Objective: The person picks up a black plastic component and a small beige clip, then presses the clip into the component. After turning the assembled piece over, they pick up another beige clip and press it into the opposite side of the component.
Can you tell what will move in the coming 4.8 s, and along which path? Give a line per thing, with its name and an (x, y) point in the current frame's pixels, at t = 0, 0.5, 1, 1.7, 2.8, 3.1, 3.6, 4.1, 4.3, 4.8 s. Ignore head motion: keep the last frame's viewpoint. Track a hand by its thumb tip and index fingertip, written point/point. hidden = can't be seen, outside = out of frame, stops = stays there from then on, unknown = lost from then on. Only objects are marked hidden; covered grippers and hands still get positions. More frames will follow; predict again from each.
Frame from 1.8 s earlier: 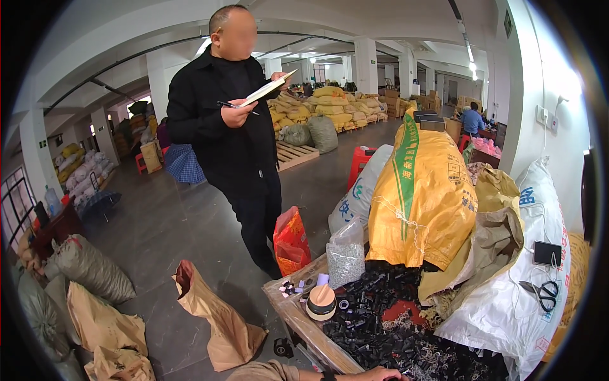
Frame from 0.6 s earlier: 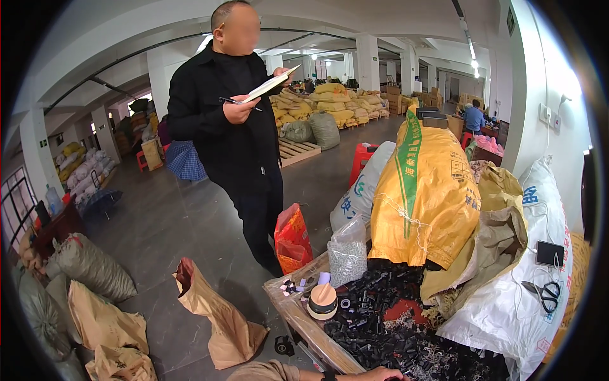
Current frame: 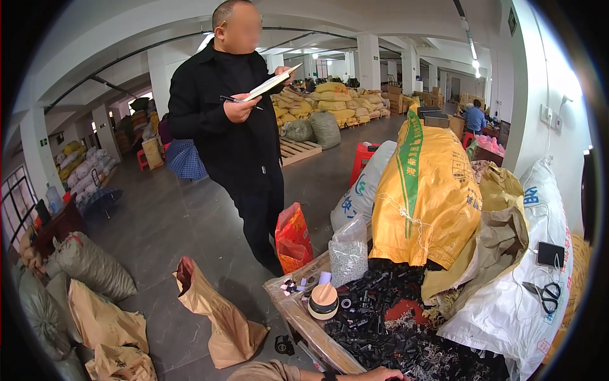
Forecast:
black computer mouse: (394, 379) (394, 379) (395, 379) hidden hidden outside outside outside outside outside
right hand: outside/(406, 377) outside/(405, 377) outside/(405, 377) outside/(405, 377) outside/(403, 376) outside/(404, 377) outside outside outside outside

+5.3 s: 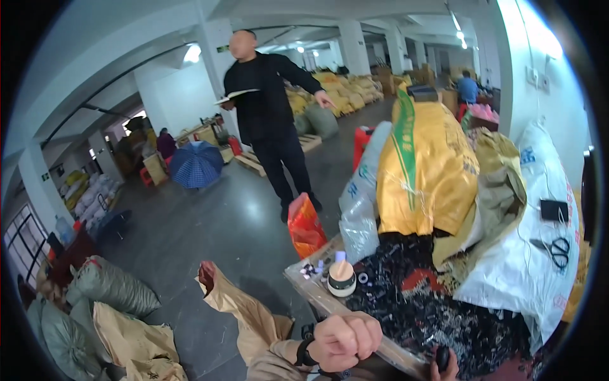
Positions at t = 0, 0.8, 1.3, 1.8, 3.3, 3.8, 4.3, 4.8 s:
black computer mouse: (442, 358) (441, 357) (441, 353) hidden hidden hidden (430, 350) (431, 356)
left hand: (357, 363)/(349, 356) (387, 325)/(385, 317) (382, 307)/(383, 303) (383, 307)/(384, 305) (437, 354)/(438, 341) (437, 357)/(440, 343) (435, 359)/(437, 347) (431, 362)/(439, 348)
right hand: (434, 365)/(447, 350) (433, 364)/(448, 350) (434, 362)/(446, 349) (438, 361)/(442, 351) (428, 356)/(440, 339) (428, 357)/(441, 339) (424, 360)/(438, 345) (423, 363)/(437, 347)

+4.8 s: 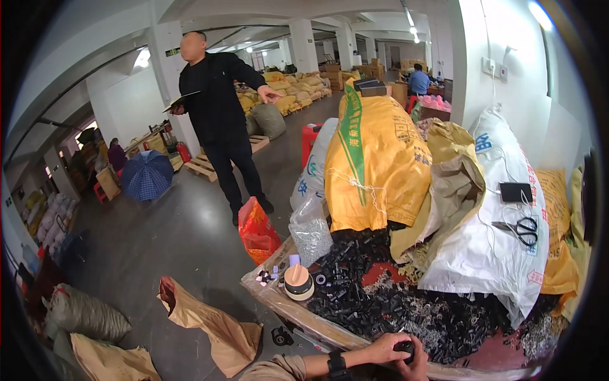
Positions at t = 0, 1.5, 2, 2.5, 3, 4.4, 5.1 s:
black plastic component: hidden hidden hidden hidden (370, 267) (392, 335) (414, 342)
left hand: (407, 355)/(412, 340) (395, 320)/(397, 312) (408, 271)/(409, 260) (369, 262)/(367, 253) (373, 271)/(374, 264) (398, 344)/(400, 340) (419, 347)/(421, 342)
right hand: (399, 357)/(410, 340) (458, 380)/(466, 370) (471, 319)/(478, 307) (480, 331)/(486, 319) (464, 351)/(469, 343) (423, 348)/(426, 346) (427, 342)/(425, 347)

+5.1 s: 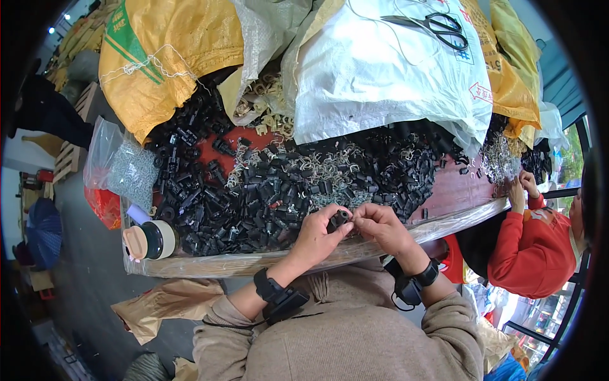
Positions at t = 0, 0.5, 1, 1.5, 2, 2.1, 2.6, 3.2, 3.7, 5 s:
black plastic component: (338, 221) (337, 221) (340, 218) (339, 231) (329, 231) (325, 229) (306, 213) (308, 226) (282, 191) (300, 198)
left hand: (350, 226)/(349, 217) (351, 223)/(348, 223) (335, 219)/(346, 209) (331, 230)/(341, 221) (330, 238)/(341, 230) (325, 235)/(335, 229) (302, 221)/(315, 219) (299, 229)/(311, 226) (272, 197)/(278, 195) (291, 201)/(303, 191)
right hand: (357, 218)/(358, 224) (360, 223)/(357, 229) (355, 226)/(356, 223) (348, 240)/(346, 233) (337, 244)/(339, 240) (334, 241)/(334, 236) (315, 226)/(312, 223) (322, 245)/(312, 233) (322, 168)/(324, 163) (321, 199)/(322, 199)

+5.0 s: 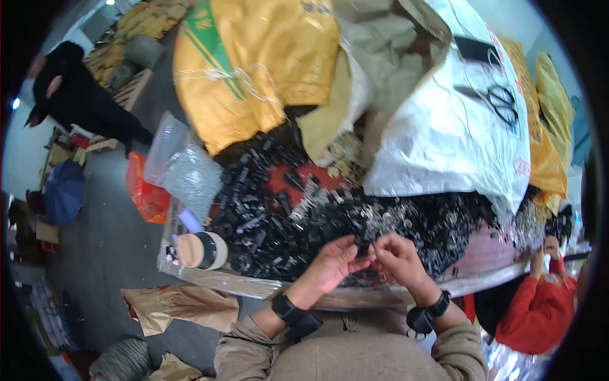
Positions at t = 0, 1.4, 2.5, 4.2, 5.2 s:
black plastic component: (361, 247) (293, 267) (369, 273) (327, 261) (329, 264)
left hand: (353, 248)/(364, 241) (280, 272)/(294, 269) (358, 269)/(369, 266) (319, 269)/(329, 265) (323, 259)/(331, 262)
right hand: (377, 251)/(377, 250) (346, 243)/(333, 224) (388, 276)/(388, 278) (358, 248)/(360, 239) (348, 172)/(351, 165)

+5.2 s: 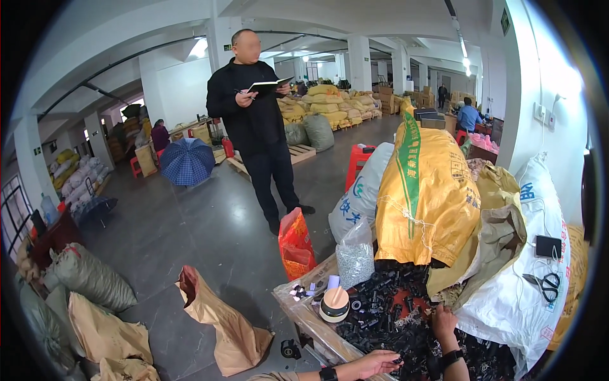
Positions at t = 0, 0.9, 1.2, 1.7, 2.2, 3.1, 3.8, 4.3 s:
black plastic component: (398, 359) (413, 351) (414, 355) (410, 348) (408, 346) (414, 358) stops
left hand: (396, 354)/(399, 358) (409, 347)/(412, 349) (408, 351)/(415, 351) (403, 348)/(408, 348) (400, 343)/(407, 346) (406, 355)/(411, 355) stops
right hand: (435, 315)/(440, 310) (424, 344)/(426, 340) (424, 346)/(421, 350) (423, 348)/(418, 347) (426, 348)/(421, 347) (420, 361)/(421, 358) (421, 363)/(421, 358) (420, 365)/(421, 364)

